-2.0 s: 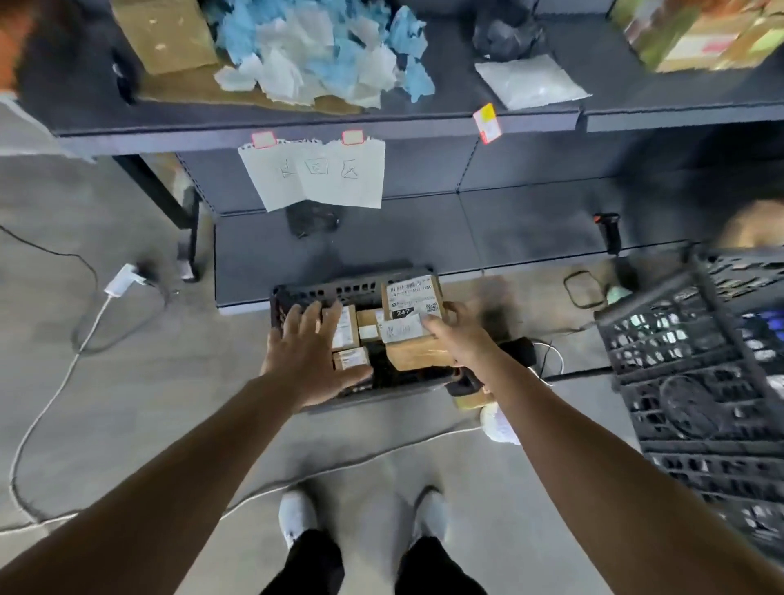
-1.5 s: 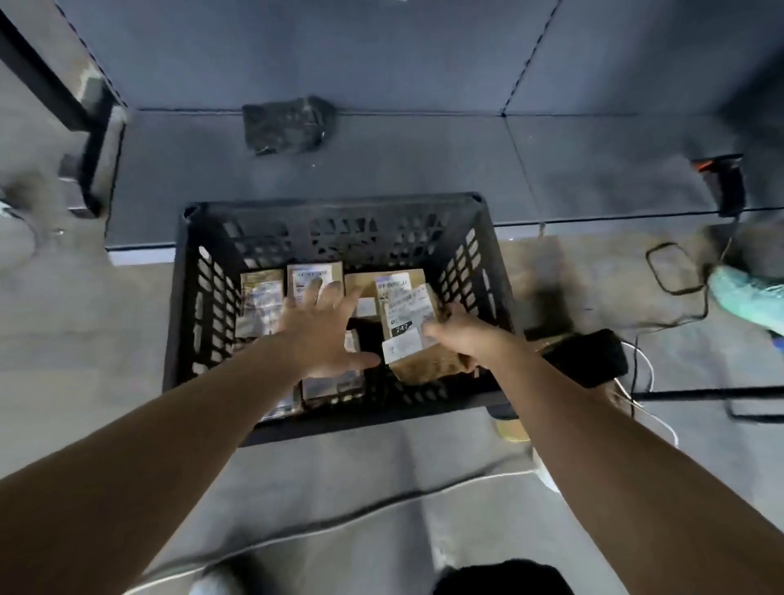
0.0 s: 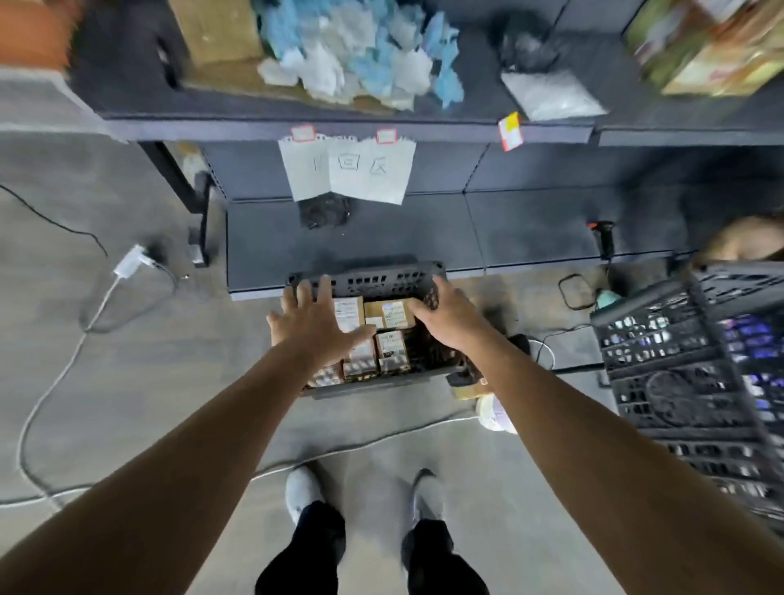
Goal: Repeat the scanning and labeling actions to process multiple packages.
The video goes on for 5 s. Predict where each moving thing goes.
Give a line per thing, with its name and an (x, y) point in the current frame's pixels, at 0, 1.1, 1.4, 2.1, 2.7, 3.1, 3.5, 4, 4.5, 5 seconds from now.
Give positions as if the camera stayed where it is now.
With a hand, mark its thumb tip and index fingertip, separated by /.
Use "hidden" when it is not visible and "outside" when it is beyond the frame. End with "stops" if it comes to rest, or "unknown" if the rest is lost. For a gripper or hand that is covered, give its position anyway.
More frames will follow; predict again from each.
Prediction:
left hand: (376, 327)/(323, 272) outside unknown
right hand: (405, 298)/(432, 276) outside unknown

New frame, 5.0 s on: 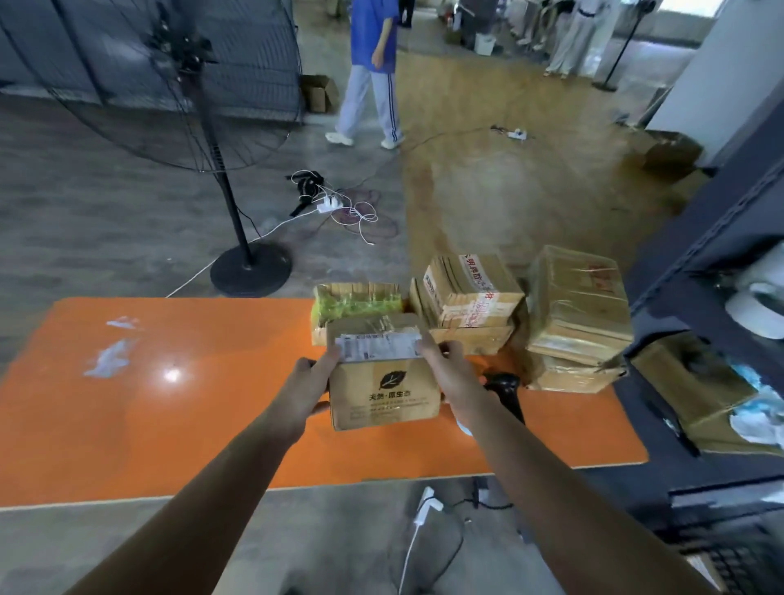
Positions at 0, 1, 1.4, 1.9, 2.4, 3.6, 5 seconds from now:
cardboard box with leaf logo: (382, 372) (396, 407) (415, 402) (416, 409) stops
black handheld barcode scanner: (506, 394) (506, 394) (506, 394) (509, 405) (524, 389) (433, 369) (508, 393)
left hand: (344, 341)/(334, 365) (386, 412)/(343, 389) (417, 400)/(380, 347) (466, 412)/(424, 358) (435, 422)/(396, 369) (399, 430)/(364, 372) (485, 425)/(454, 371)
right hand: (418, 341)/(426, 348) (418, 426)/(450, 384) (457, 403)/(470, 379) (515, 401)/(516, 398) (524, 382)/(520, 392) (425, 347)/(425, 385) (517, 401)/(517, 386)

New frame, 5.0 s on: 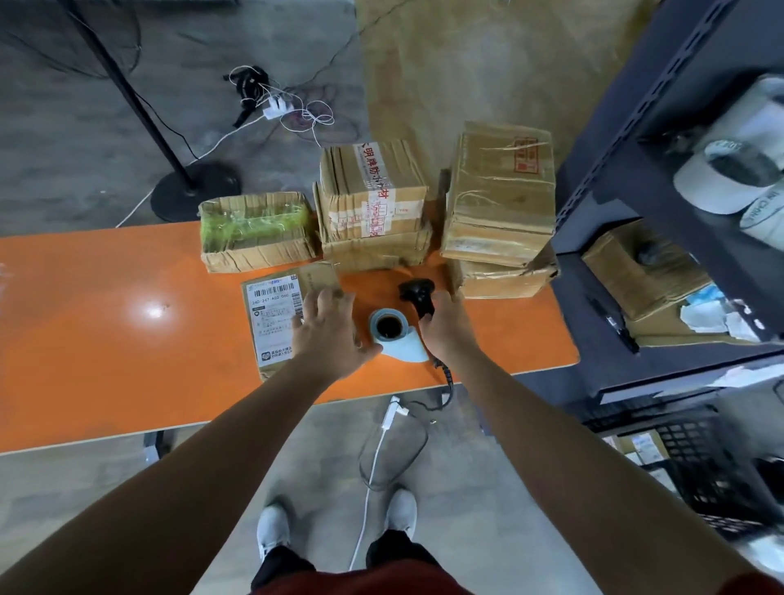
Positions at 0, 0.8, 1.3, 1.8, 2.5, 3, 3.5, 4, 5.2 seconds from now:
blue roll of labels: (393, 331) (376, 306) (346, 301) (316, 297) (316, 298) (336, 302) (383, 307) (389, 329) (411, 319)
white sticker label: hidden hidden hidden (300, 287) (300, 290) (319, 291) (344, 291) (344, 309) (315, 340)
left hand: (381, 346)/(349, 288) (334, 304)/(331, 299) (323, 300)/(326, 292) (295, 312)/(293, 296) (286, 307)/(288, 286) (290, 278)/(300, 272) (310, 287)/(325, 279) (320, 313)/(327, 316) (288, 331)/(287, 349)
right hand: (428, 315)/(433, 298) (383, 312)/(387, 312) (355, 292)/(363, 269) (319, 297)/(319, 260) (323, 283)/(324, 277) (333, 314)/(339, 277) (378, 308)/(376, 261) (391, 332)/(387, 304) (329, 320)/(336, 327)

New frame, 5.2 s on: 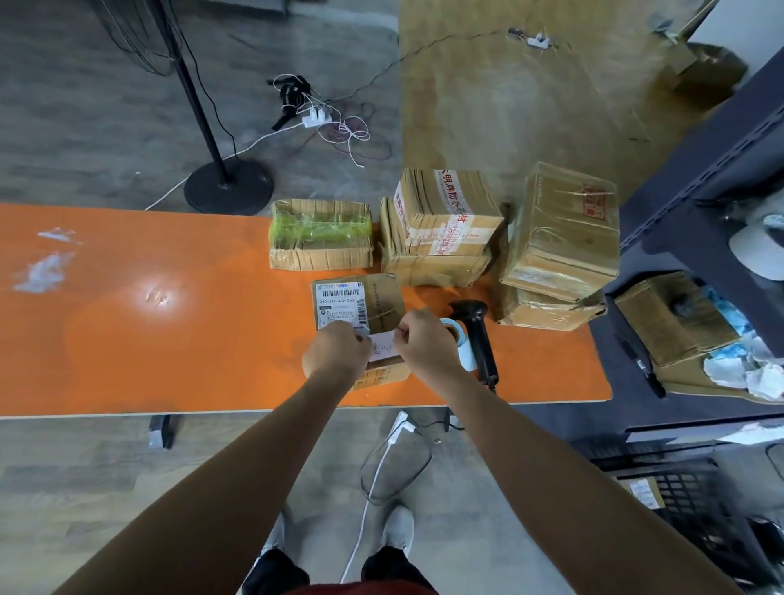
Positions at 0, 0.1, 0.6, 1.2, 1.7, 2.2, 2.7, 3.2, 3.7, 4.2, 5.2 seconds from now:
cardboard box with leaf logo: (360, 324) (360, 324) (360, 324) (368, 330) (391, 349) outside outside hidden hidden hidden outside
white sticker label: (383, 345) (384, 345) (384, 345) (386, 349) (414, 377) outside outside hidden hidden hidden outside
left hand: (360, 333)/(357, 349) (360, 331)/(354, 346) (370, 345)/(317, 320) (367, 385)/(327, 326) (383, 415)/(372, 322) outside/(523, 555) outside unknown
right hand: (399, 328)/(403, 336) (399, 328)/(404, 334) (396, 331)/(405, 322) (390, 372)/(404, 318) (401, 407)/(456, 332) outside outside unknown

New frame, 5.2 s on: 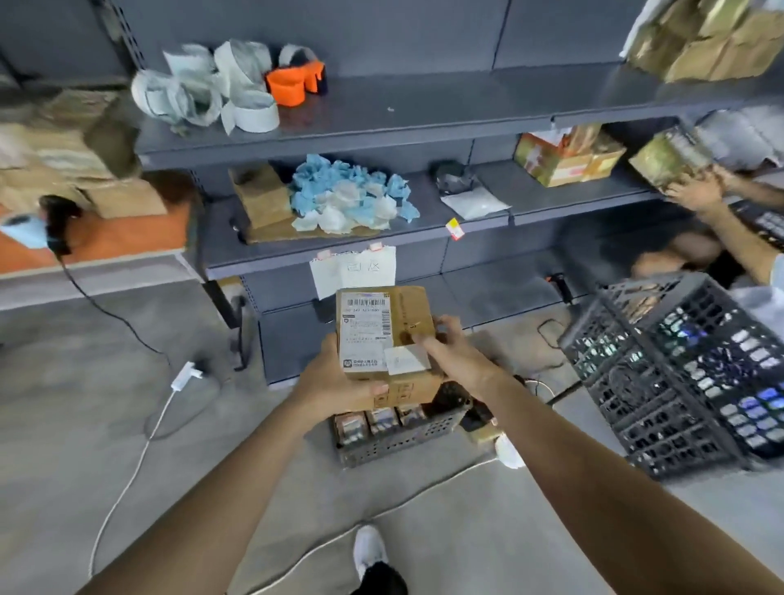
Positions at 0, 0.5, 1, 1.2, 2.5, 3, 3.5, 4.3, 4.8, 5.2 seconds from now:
cardboard box with leaf logo: (387, 340) (393, 314) (400, 366) (385, 378) (352, 384) (352, 384) (352, 384) hidden hidden hidden
white sticker label: (407, 358) (410, 330) (412, 373) (394, 383) (360, 392) (360, 392) (360, 392) hidden hidden hidden
left hand: (392, 392)/(359, 337) (384, 332)/(364, 318) (401, 386)/(388, 371) (389, 402)/(376, 380) (359, 381)/(328, 352) (337, 388)/(279, 338) (193, 480)/(94, 421) outside outside outside
right hand: (413, 332)/(426, 323) (413, 311)/(422, 304) (412, 358)/(415, 350) (392, 374)/(398, 360) (376, 362)/(385, 334) (383, 355)/(394, 303) (212, 442)/(230, 358) outside outside outside

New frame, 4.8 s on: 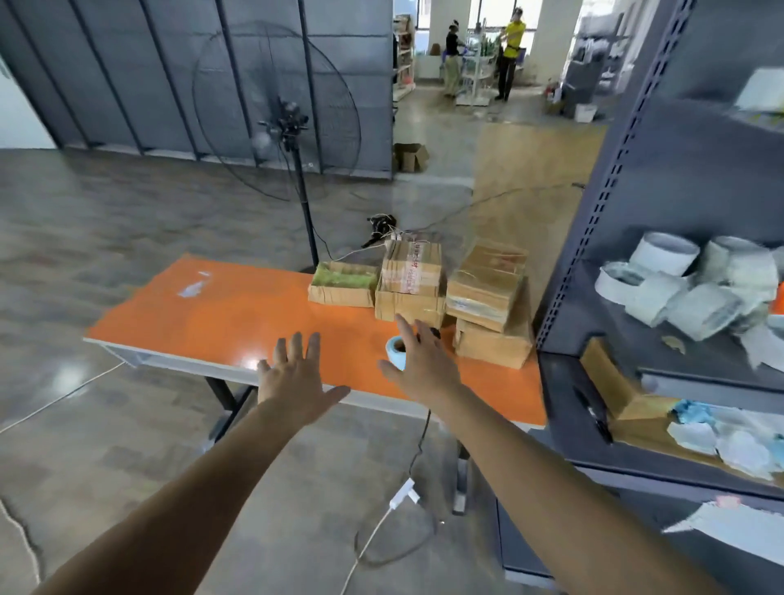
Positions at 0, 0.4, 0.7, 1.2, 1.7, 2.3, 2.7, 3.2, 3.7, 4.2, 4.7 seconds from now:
black handheld barcode scanner: (428, 346) (428, 346) (428, 346) (428, 346) (428, 346) (428, 346) (428, 346) (428, 346) (429, 349) (433, 350) (368, 310)
flat box with yellow-green tape: (343, 285) (343, 285) (343, 285) (341, 279) (328, 307) (335, 323) (337, 325) (338, 315) stops
left hand: (350, 381)/(312, 324) (322, 310)/(299, 277) (324, 282)/(314, 263) (326, 285)/(319, 281) (303, 298)/(294, 296) (309, 293)/(296, 297) (308, 315)/(297, 304) (319, 319)/(310, 299) (372, 330)/(369, 298) (342, 335)/(337, 305) (313, 347)/(320, 311)
right hand: (379, 359)/(397, 312) (347, 299)/(364, 272) (334, 279)/(353, 264) (343, 288)/(363, 279) (340, 300)/(367, 299) (348, 299)/(371, 309) (352, 315)/(375, 314) (366, 318)/(385, 310) (422, 346)/(438, 341) (417, 348)/(425, 356) (350, 307)/(351, 311)

